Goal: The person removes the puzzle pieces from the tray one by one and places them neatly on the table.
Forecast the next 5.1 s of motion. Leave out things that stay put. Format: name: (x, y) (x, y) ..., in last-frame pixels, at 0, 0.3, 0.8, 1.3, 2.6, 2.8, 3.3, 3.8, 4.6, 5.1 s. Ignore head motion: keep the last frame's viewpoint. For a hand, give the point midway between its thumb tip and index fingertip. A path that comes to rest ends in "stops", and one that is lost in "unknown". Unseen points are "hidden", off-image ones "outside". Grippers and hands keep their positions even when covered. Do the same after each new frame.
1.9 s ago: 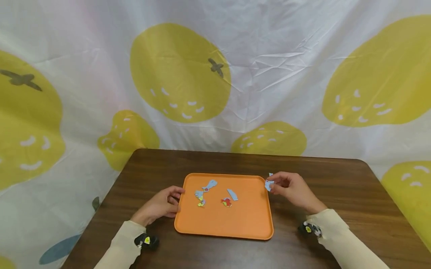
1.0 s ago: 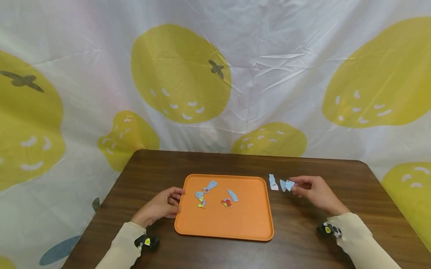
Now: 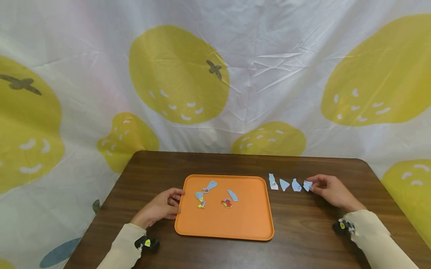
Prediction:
right hand: (304, 182) (305, 183) (304, 182) (297, 176) (258, 170) (251, 170) (237, 180) (233, 190) (234, 196) (236, 193)

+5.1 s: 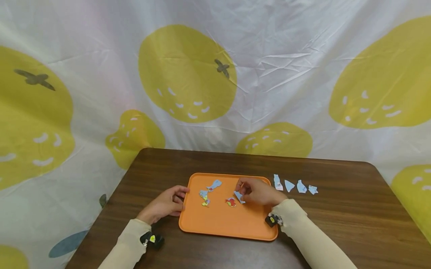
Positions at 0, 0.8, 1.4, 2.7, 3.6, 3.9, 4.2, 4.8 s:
long narrow light blue puzzle piece: (239, 197) (243, 192) (257, 190) (301, 189) (323, 186) (325, 189) stops
right hand: (240, 192) (243, 187) (256, 184) (298, 182) (318, 180) stops

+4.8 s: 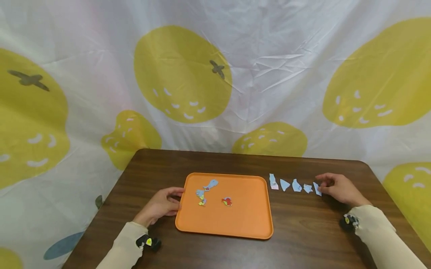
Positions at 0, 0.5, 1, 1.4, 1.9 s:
right hand: (313, 181) (307, 177) (293, 175) (281, 175) (263, 179)

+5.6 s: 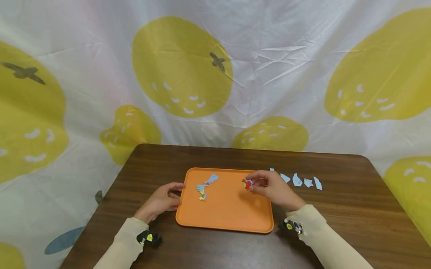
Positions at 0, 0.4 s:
red and yellow puzzle piece: (247, 184) (256, 182)
right hand: (248, 182) (257, 179)

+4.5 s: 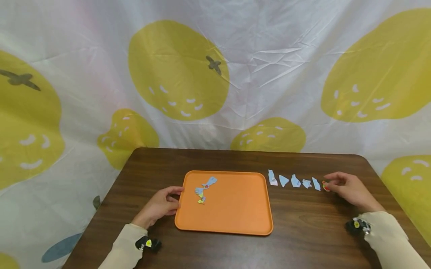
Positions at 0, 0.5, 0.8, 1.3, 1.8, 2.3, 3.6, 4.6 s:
right hand: (320, 179) (310, 175) (299, 174) (283, 170) (262, 168) (240, 169) (212, 178) (212, 182)

